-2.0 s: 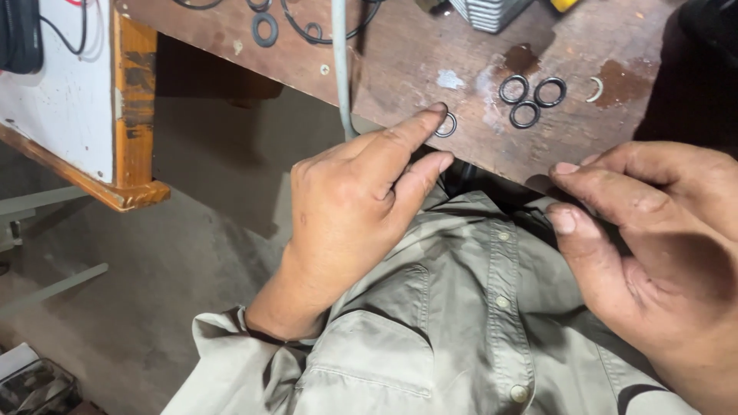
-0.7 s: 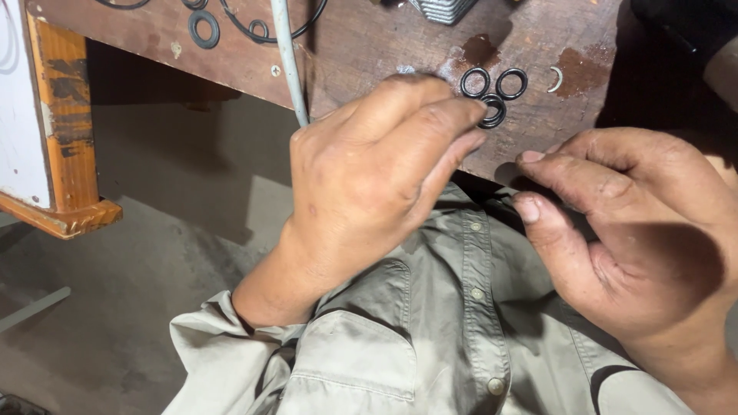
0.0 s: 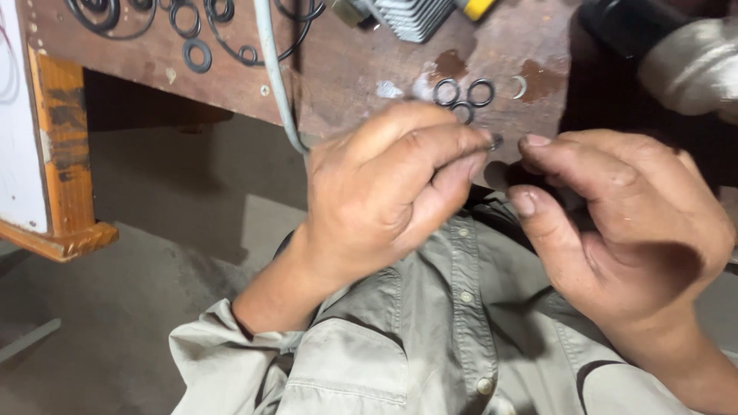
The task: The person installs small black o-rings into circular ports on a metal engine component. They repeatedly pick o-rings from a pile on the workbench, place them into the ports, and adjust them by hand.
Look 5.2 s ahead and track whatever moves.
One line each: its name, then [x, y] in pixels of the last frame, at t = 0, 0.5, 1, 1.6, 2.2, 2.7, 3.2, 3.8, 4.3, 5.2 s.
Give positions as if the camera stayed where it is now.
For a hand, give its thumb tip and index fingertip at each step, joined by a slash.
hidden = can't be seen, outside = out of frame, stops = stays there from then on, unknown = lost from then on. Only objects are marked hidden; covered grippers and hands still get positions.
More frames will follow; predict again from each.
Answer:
small black o-ring: [494, 142] outside outside outside outside outside hidden hidden hidden hidden
left hand: [478, 153]/[478, 133] [656, 167]/[668, 123] [687, 115]/outside [674, 117]/outside [667, 112]/outside [666, 113]/outside [667, 111]/outside [666, 111]/outside [667, 109]/outside [662, 112]/[709, 23]
right hand: [517, 180]/[532, 144] outside outside outside outside outside outside outside outside outside

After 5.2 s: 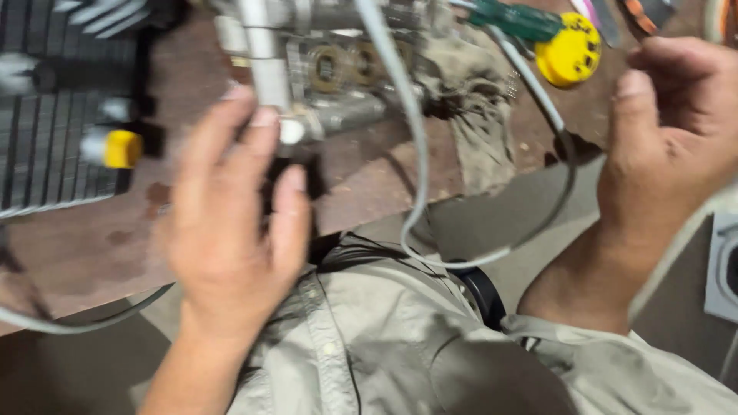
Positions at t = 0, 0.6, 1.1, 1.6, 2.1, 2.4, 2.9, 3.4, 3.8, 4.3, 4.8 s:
metal spring with straightened wire tip: [511, 86] [514, 94] [452, 219] [491, 133] [402, 110] [390, 117] [379, 49] [434, 30] [425, 21] [368, 86] hidden
left hand: [290, 166]/[264, 116] [289, 164]/[265, 115] [393, 226]/[383, 187] [362, 164]/[327, 137] [329, 142]/[299, 90] [328, 143]/[300, 91] [325, 142]/[297, 92] [328, 146]/[298, 94] [329, 146]/[300, 93] [334, 137]/[320, 92] [354, 83]/[343, 60]
right hand: [638, 71]/[647, 52] [518, 98]/[515, 78] [466, 220]/[466, 195] [453, 123]/[471, 118] [384, 86]/[403, 84] [372, 94]/[389, 94] [396, 43]/[409, 46] [395, 22]/[398, 35] [388, 28]/[396, 38] [386, 89]/[386, 78] [385, 89]/[377, 84]

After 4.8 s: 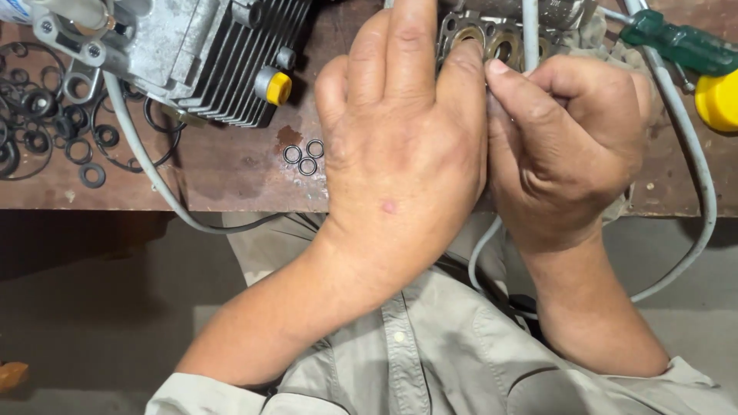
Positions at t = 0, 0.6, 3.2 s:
left hand: [471, 68]/[468, 44] [481, 74]/[471, 43] [263, 150]/[251, 154]
right hand: [500, 81]/[493, 74] [504, 63]/[503, 50] [587, 148]/[573, 136]

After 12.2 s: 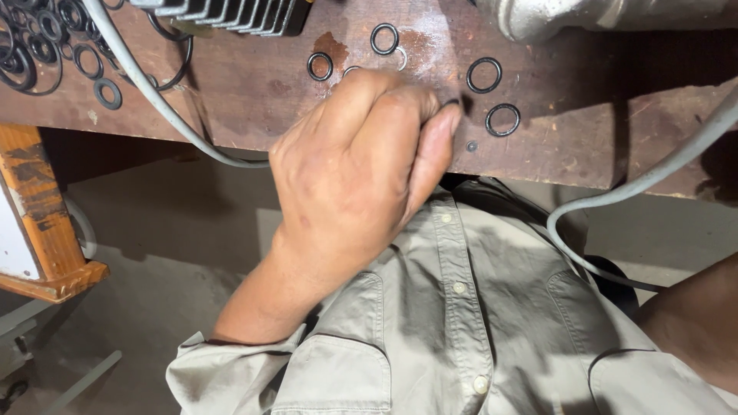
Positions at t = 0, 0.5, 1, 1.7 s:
black rubber o-ring: [452, 106] [455, 253] [457, 312] [458, 317]
left hand: [446, 106]/[418, 116] [438, 250]/[433, 257] [436, 331]/[439, 331] [437, 333]/[449, 327]

